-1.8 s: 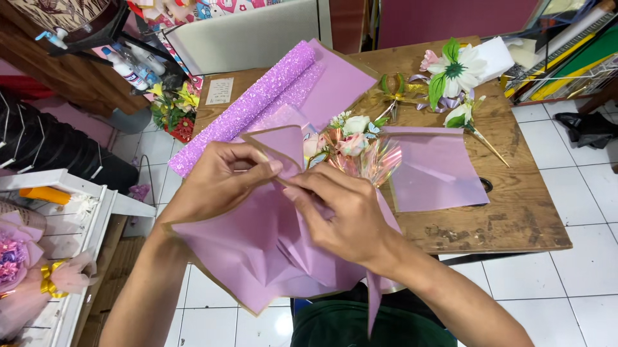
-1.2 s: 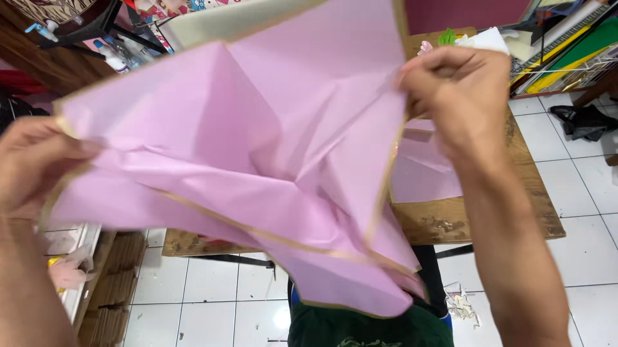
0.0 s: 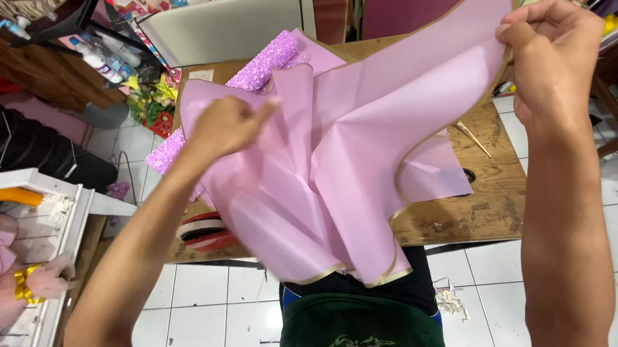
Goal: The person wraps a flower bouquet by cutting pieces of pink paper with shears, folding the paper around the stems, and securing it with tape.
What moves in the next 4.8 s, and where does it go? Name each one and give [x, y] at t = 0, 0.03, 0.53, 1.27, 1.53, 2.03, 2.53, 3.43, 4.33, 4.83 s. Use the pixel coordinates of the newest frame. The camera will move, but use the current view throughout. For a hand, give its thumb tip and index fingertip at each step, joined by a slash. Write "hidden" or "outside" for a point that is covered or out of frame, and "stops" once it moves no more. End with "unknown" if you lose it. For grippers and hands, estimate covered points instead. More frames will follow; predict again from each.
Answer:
large pink gold-edged wrapping sheet: [256, 188] [255, 189] [230, 140] [136, 59] [231, 88] [261, 89] [251, 82] [261, 73] [265, 92] [301, 80]
pink gold-edged wrapping sheet: [372, 140] [371, 140] [385, 140] [378, 167] [376, 167] [378, 176] [371, 176] [371, 176] [370, 183] [406, 140]
left hand: [274, 93]/[246, 132] [286, 97]/[253, 130] [194, 85]/[201, 89] [207, 44]/[214, 31] [277, 101]/[285, 93] [247, 118]/[217, 120] [198, 159]/[194, 167] [166, 138]/[173, 145] [189, 162]/[171, 174] [396, 255]/[339, 209]
right hand: [499, 33]/[506, 23] [499, 34]/[506, 26] [584, 67]/[602, 61] [589, 132]/[587, 126] [587, 138]/[585, 131] [568, 142]/[568, 137] [452, 64]/[474, 75] [363, 64]/[368, 61] [450, 179]/[417, 135] [495, 90]/[489, 90]

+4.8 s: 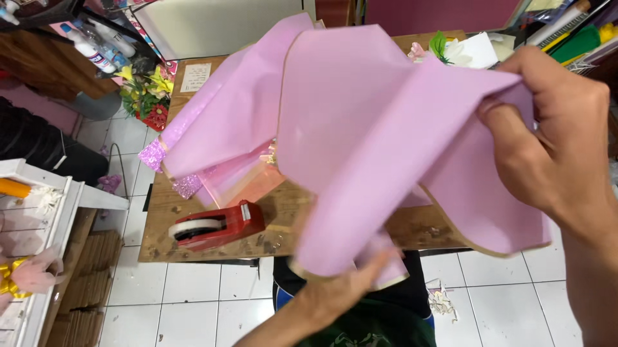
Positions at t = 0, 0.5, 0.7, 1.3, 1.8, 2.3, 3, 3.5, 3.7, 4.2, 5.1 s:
large pink gold-edged wrapping sheet: [237, 106] [237, 106] [237, 106] [237, 106] [237, 106] [237, 106] [237, 106] [237, 106] [237, 106] [237, 106] [239, 87]
pink gold-edged wrapping sheet: [406, 145] [357, 141] [329, 147] [305, 217] [318, 213] [330, 205] [337, 174] [334, 187] [324, 177] [339, 127] [408, 167]
left hand: [395, 265]/[338, 216] [132, 106]/[153, 113] [101, 107]/[116, 102] [146, 237]/[160, 239] [180, 221]/[157, 193] [129, 215]/[125, 208] [151, 182]/[159, 181] [148, 147]/[122, 142] [142, 132]/[106, 99] [73, 99]/[49, 81] [185, 143]/[185, 144]
right hand: [503, 102]/[497, 101] [482, 95]/[489, 89] [456, 175]/[456, 144] [448, 242]/[456, 232] [468, 254]/[483, 243] [508, 236]/[526, 214] [469, 160]/[464, 145] [553, 127]/[527, 95] [472, 122]/[510, 56] [544, 230]/[516, 159] [424, 262]/[416, 264]

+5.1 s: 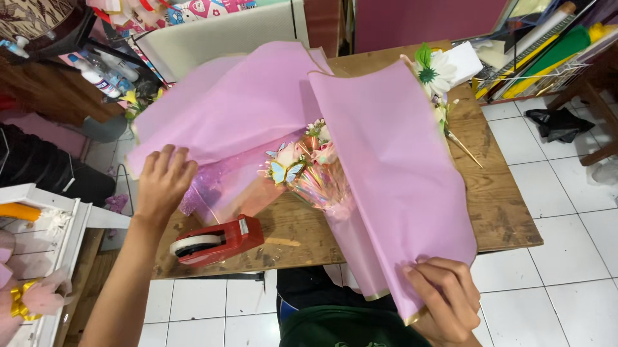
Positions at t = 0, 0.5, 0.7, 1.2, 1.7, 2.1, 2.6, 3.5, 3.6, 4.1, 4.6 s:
large pink gold-edged wrapping sheet: [232, 106] [238, 124] stops
pink gold-edged wrapping sheet: [401, 173] [358, 194] [353, 204] [335, 223] [336, 234] [330, 253] [335, 212] [168, 150] [153, 143] [147, 102] [306, 172]
rose bouquet with butterflies: [328, 193] [328, 193] [328, 193] [328, 193] [328, 193] [328, 193] [328, 193] [344, 199] [341, 198] [356, 194] [415, 183]
left hand: [184, 161]/[184, 162] [260, 221]/[244, 186] [267, 231]/[297, 222] [263, 260]/[275, 252] [265, 238]/[276, 235] [251, 283]/[263, 271] [257, 271]/[263, 286] [159, 243]/[163, 259] [143, 231]/[149, 239] [162, 134]/[140, 122] [306, 225]/[301, 219]
right hand: [413, 265]/[405, 266] [316, 317]/[315, 322] [304, 342]/[301, 345] [404, 249]/[415, 221] [421, 229]/[433, 208] [426, 303]/[406, 274] [400, 274]/[391, 279] [345, 220]/[372, 195] [325, 220]/[365, 199] [354, 231]/[382, 199] [414, 225]/[430, 184]

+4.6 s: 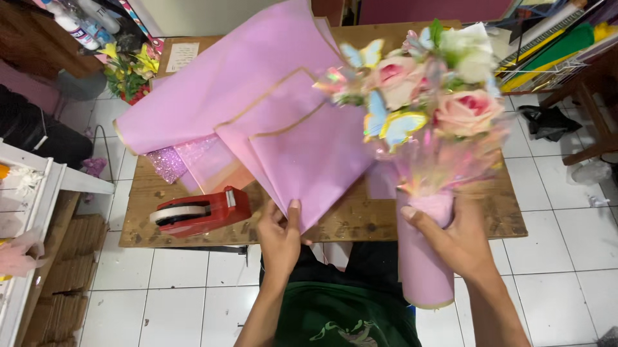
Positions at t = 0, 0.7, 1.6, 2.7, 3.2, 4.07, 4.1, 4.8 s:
pink gold-edged wrapping sheet: [299, 145] [283, 147] [272, 142] [255, 163] [71, 159] [234, 196] [233, 196] [219, 199]
rose bouquet with butterflies: [425, 159] [329, 184] [310, 186] [325, 166] [328, 164] [331, 169] stops
small translucent pink paper piece: [383, 178] [383, 178] [383, 178] [383, 178] [383, 178] [405, 152] [404, 152] [394, 150]
left hand: [296, 200]/[290, 193] [296, 234]/[276, 219] [274, 221]/[278, 231] [236, 186]/[211, 180] [88, 239]/[95, 249] [317, 216]/[307, 213] [314, 216]/[306, 215] [295, 221]/[297, 221]
right hand: [407, 208]/[428, 167] [324, 216]/[340, 182] [304, 216]/[318, 183] [316, 200]/[336, 167] [326, 190]/[342, 160] [444, 191]/[437, 186] [447, 191]/[440, 185] [424, 151]/[432, 180]

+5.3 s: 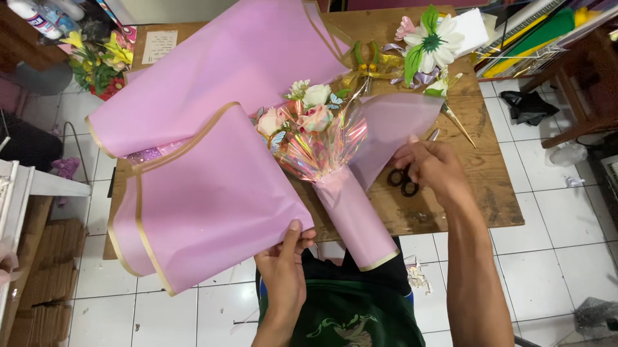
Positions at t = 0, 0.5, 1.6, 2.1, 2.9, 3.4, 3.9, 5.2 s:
pink gold-edged wrapping sheet: [208, 202] [211, 205] [201, 215] [208, 233] [226, 239] [283, 230] [323, 208] [282, 192]
small translucent pink paper piece: [389, 130] [382, 110] stops
black-handled shears: [408, 173] [426, 178] [346, 286] [335, 259] [321, 242] [394, 174] [419, 175] [444, 145]
left hand: [295, 224]/[294, 224] [295, 224]/[295, 227] [275, 229]/[281, 246] [298, 238]/[308, 265] [297, 289]/[292, 316] [349, 299]/[346, 289] [236, 251]/[233, 259] [288, 260]/[309, 259]
right hand: [411, 138]/[404, 159] [423, 198]/[441, 207] [389, 311]/[358, 343] [376, 271]/[343, 318] [337, 251]/[327, 285] [379, 188]/[381, 190] [399, 199]/[435, 189] [425, 164]/[449, 161]

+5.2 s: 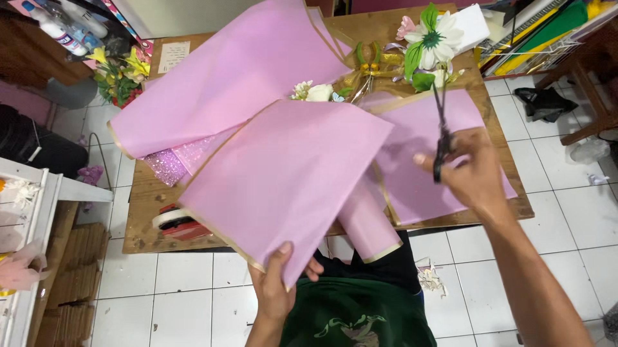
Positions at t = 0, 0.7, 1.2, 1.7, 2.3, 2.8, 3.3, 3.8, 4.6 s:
pink gold-edged wrapping sheet: [285, 183] [241, 198] [243, 200] [253, 203] [256, 210] [237, 215] [229, 214] [243, 215] [244, 208]
black-handled shears: [443, 135] [364, 298] [360, 283] [366, 253] [357, 238] [333, 233] [323, 230] [324, 198] [301, 137]
left hand: [291, 247]/[311, 247] [282, 213]/[305, 209] [290, 215]/[316, 212] [311, 234]/[327, 264] [315, 241]/[324, 266] [293, 242]/[305, 265] [286, 244]/[299, 271] [299, 258]/[306, 291] [306, 266]/[313, 290]
right hand: [424, 154]/[449, 151] [406, 329]/outside [402, 305]/outside [399, 267]/[379, 310] [387, 240]/[363, 289] [355, 222]/[342, 276] [335, 219]/[331, 269] [335, 197]/[314, 243] [320, 129]/[309, 182]

